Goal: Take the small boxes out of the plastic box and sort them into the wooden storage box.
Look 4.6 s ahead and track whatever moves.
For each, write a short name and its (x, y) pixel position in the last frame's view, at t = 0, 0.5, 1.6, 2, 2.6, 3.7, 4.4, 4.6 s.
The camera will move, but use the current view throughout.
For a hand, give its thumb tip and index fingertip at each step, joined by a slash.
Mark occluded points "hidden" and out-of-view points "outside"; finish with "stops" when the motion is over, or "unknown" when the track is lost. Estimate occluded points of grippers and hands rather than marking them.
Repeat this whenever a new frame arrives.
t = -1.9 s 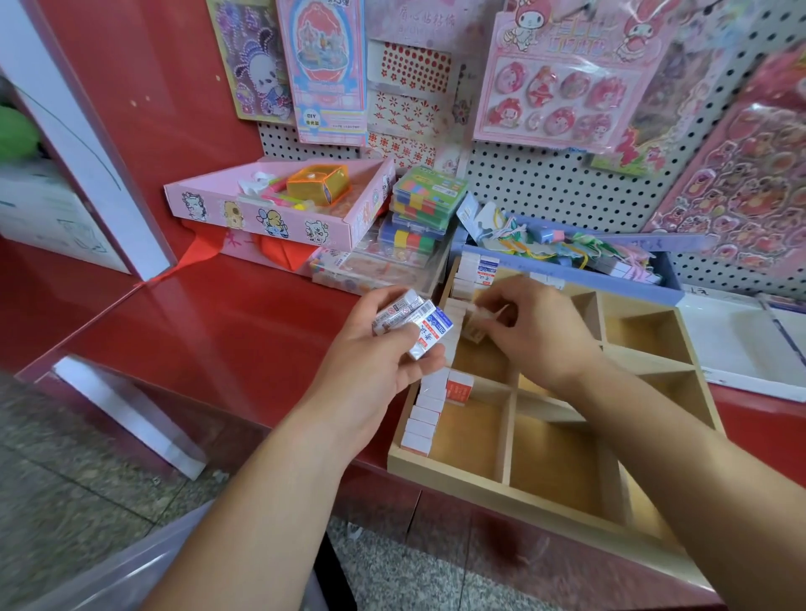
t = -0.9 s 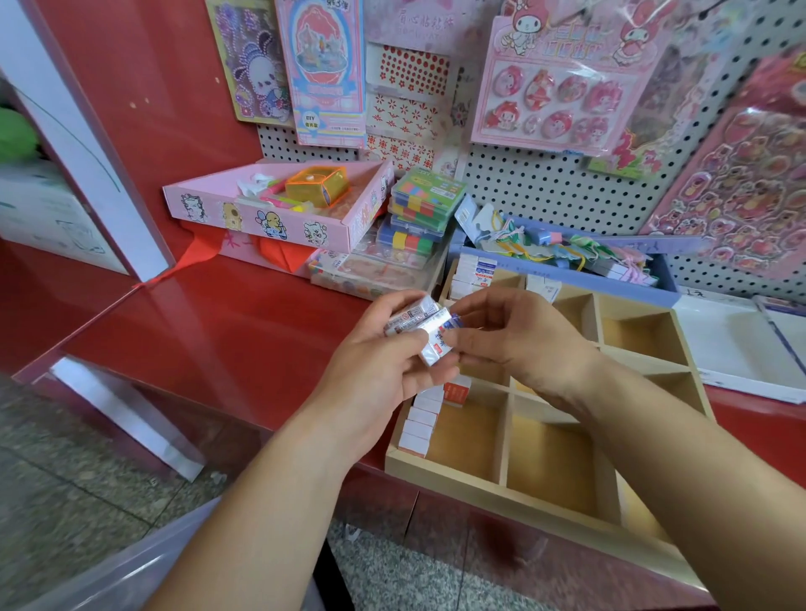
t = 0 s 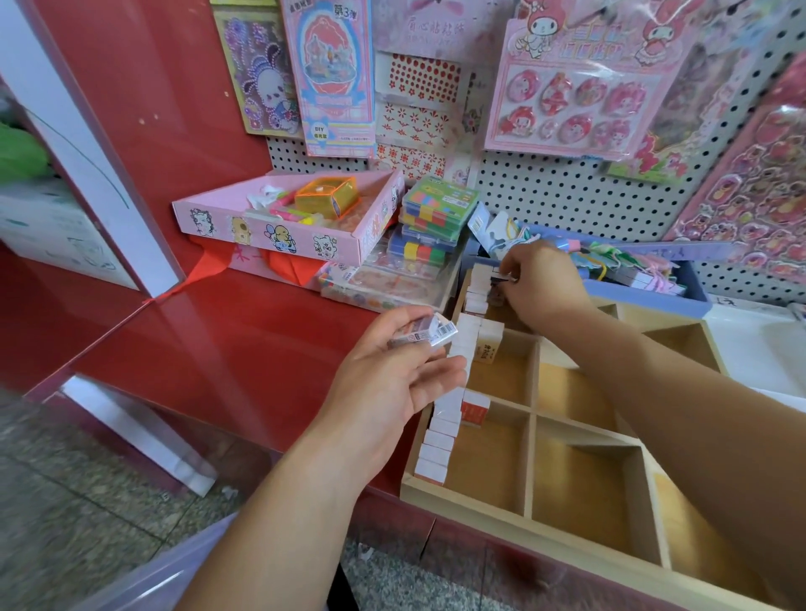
bunch of small white and blue boxes: (424, 331) (435, 339) (438, 344) (426, 336) (430, 335) (434, 330) (436, 332) (440, 333)
small white box with red and blue print: hidden hidden (440, 329) (524, 290) (499, 290) stops
small white barcode box: hidden hidden (460, 354) (449, 346) (453, 345) (468, 340) (574, 297) (573, 297)
small white and blue box: hidden hidden hidden (420, 331) (425, 330) (434, 328) (436, 331) (440, 330)
right hand: (514, 279)/(504, 272) (427, 305)/(453, 325) (455, 319)/(453, 315) (535, 279)/(527, 274) (519, 284)/(501, 278) (485, 337)/(486, 332) (576, 304)/(577, 291) (579, 309)/(579, 282)

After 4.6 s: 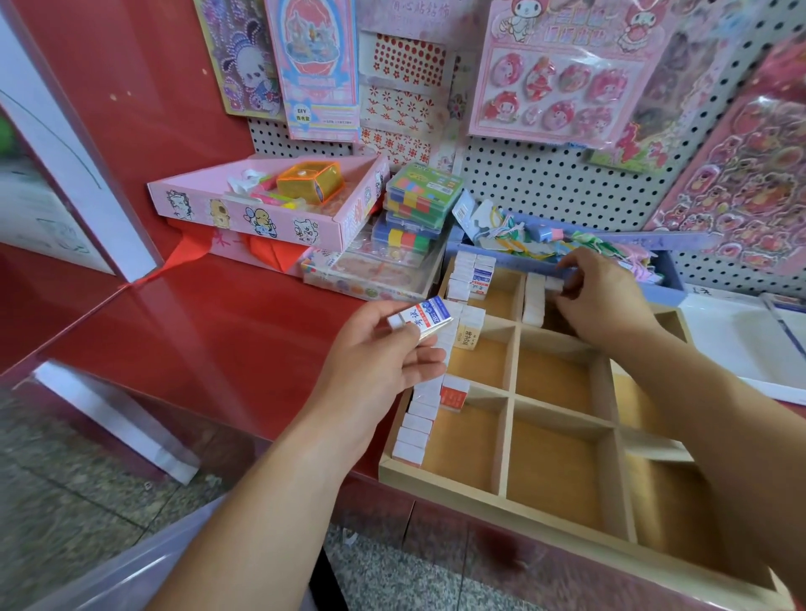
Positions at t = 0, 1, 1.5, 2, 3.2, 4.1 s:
small white and blue box: (421, 315) (484, 283) (481, 279) hidden hidden hidden
small beige box: hidden (411, 318) (414, 319) (425, 319) (473, 359) hidden
left hand: (414, 328)/(425, 310) (399, 329)/(406, 309) (400, 336)/(409, 311) (414, 339)/(421, 309) (301, 442)/(318, 433) outside
right hand: (560, 296)/(560, 270) (499, 276)/(496, 269) (498, 277)/(489, 269) (441, 311)/(445, 305) (483, 365)/(476, 358) (210, 586)/(168, 547)

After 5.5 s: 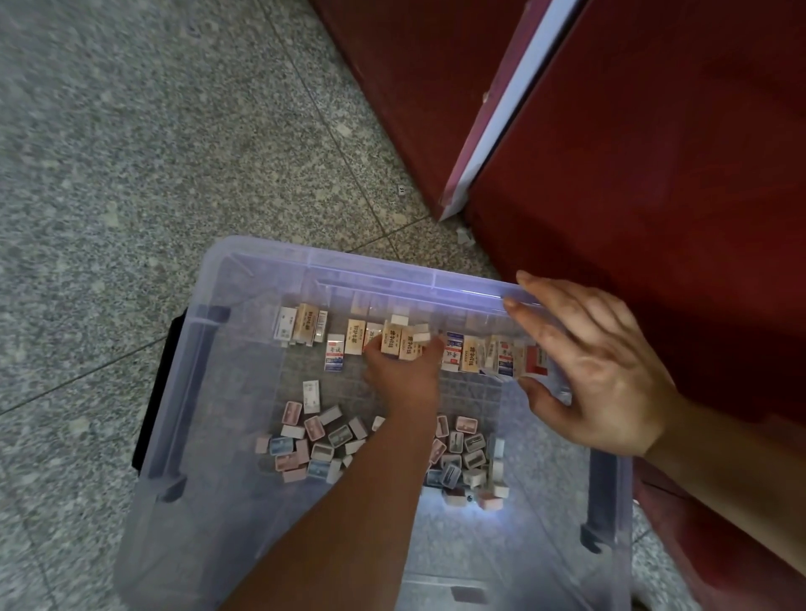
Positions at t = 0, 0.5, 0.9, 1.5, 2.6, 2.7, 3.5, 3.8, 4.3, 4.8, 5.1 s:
left hand: (444, 335)/(390, 335) (441, 330)/(384, 336) (435, 326)/(371, 335) (426, 332)/(374, 327) (428, 357)/(390, 328) (438, 362)/(404, 327) unknown

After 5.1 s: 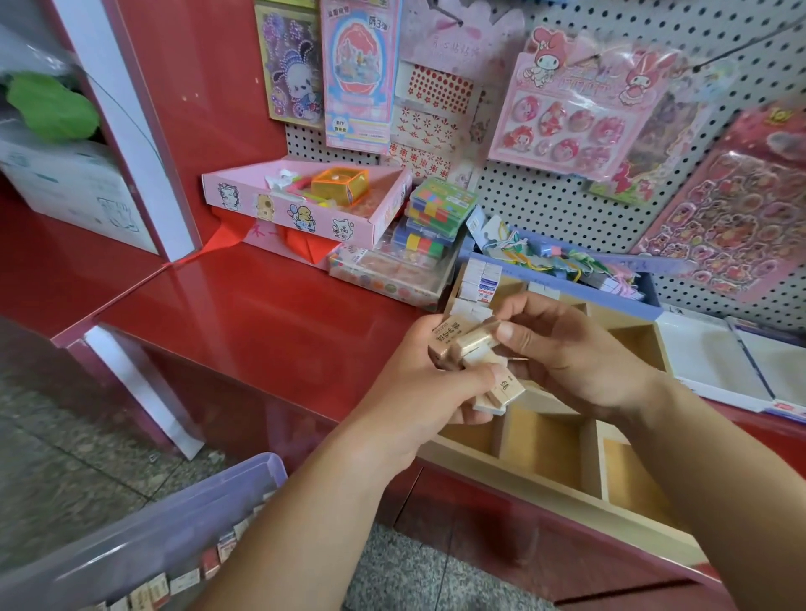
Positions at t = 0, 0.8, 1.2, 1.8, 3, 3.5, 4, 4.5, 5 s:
bunch of small beige boxes: (479, 368) (436, 343) (447, 346) (455, 355) (461, 351) (459, 346) (454, 342) (466, 346) (421, 332)
small beige box: (447, 333) (415, 321) (430, 324) (453, 309) hidden hidden hidden hidden hidden
small white and blue box: hidden hidden hidden (426, 334) (436, 327) (506, 291) (488, 289) hidden hidden
small white box with red end: hidden hidden hidden hidden hidden (440, 326) (436, 324) (443, 326) (524, 332)
left hand: (500, 369)/(482, 324) (458, 351)/(442, 312) (469, 354)/(457, 315) (475, 356)/(463, 323) (481, 353)/(464, 312) (476, 345)/(451, 307) (473, 342)/(450, 307) (480, 348)/(460, 307) (428, 322)/(403, 296)
right hand: (492, 328)/(493, 327) (479, 339)/(478, 329) (450, 287)/(465, 303) (465, 293)/(462, 300) (442, 307)/(451, 326) (520, 272)/(519, 270) (496, 283)/(494, 278) (450, 312)/(451, 320) (536, 322)/(534, 321)

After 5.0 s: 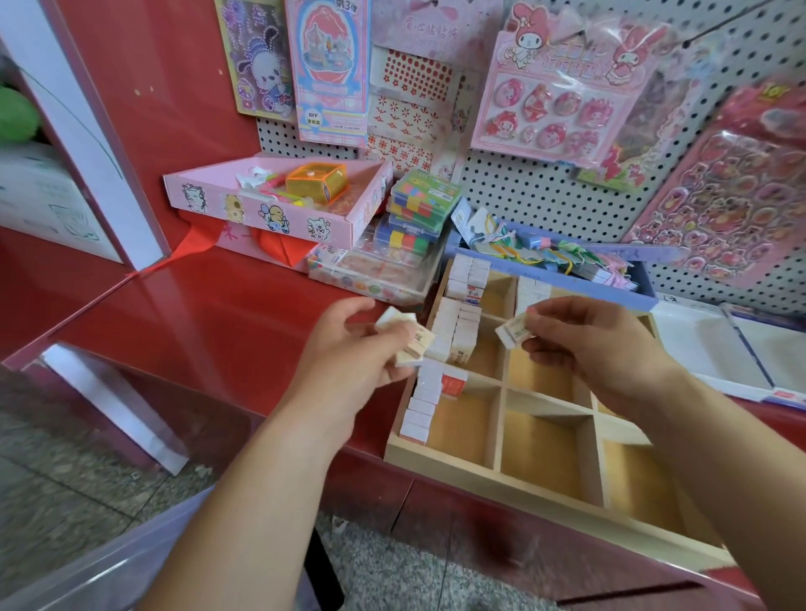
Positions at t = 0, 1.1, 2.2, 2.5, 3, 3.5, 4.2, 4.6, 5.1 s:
bunch of small beige boxes: (405, 336) (418, 335) (409, 338) (423, 347) hidden hidden hidden hidden hidden
small white box with red end: (515, 331) (453, 389) stops
small beige box: hidden hidden (413, 336) (439, 342) (475, 350) (466, 358) hidden hidden hidden
small beige box: hidden hidden hidden hidden (394, 332) (398, 332) (444, 339) (497, 324) (491, 323)
left hand: (412, 326)/(384, 298) (430, 339)/(426, 322) (425, 352)/(410, 317) (448, 361)/(432, 330) (396, 341)/(391, 317) (402, 342)/(397, 316) (449, 346)/(436, 313) (403, 369)/(412, 357) (454, 478)/(417, 369)
right hand: (527, 320)/(526, 319) (426, 350)/(433, 343) (472, 335)/(466, 344) (430, 323)/(432, 324) (479, 338)/(481, 332) (462, 352)/(463, 357) (453, 322)/(453, 320) (504, 309)/(501, 308) (494, 322)/(489, 310)

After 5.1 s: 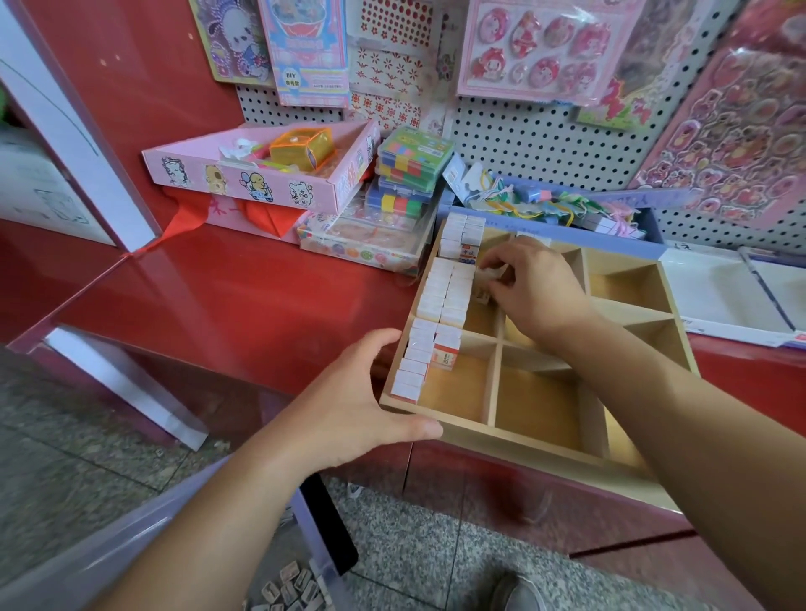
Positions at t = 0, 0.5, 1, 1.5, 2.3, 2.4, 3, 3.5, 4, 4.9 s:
bunch of assorted small boxes: hidden hidden hidden outside outside outside outside outside outside (36, 590)
left hand: (445, 433)/(409, 330) (381, 459)/(349, 391) outside outside (137, 584)/outside (133, 582)/outside (128, 583)/outside (127, 586)/(102, 609) (117, 586)/(86, 602) (79, 570)/(50, 549)
right hand: (489, 279)/(484, 267) (476, 333)/(470, 336) outside/(180, 594) (168, 536)/(146, 494) (177, 531)/(163, 482) (179, 531)/(164, 483) (179, 529)/(164, 482) (180, 527)/(168, 481) (176, 529)/(166, 481) (81, 534)/(88, 523)

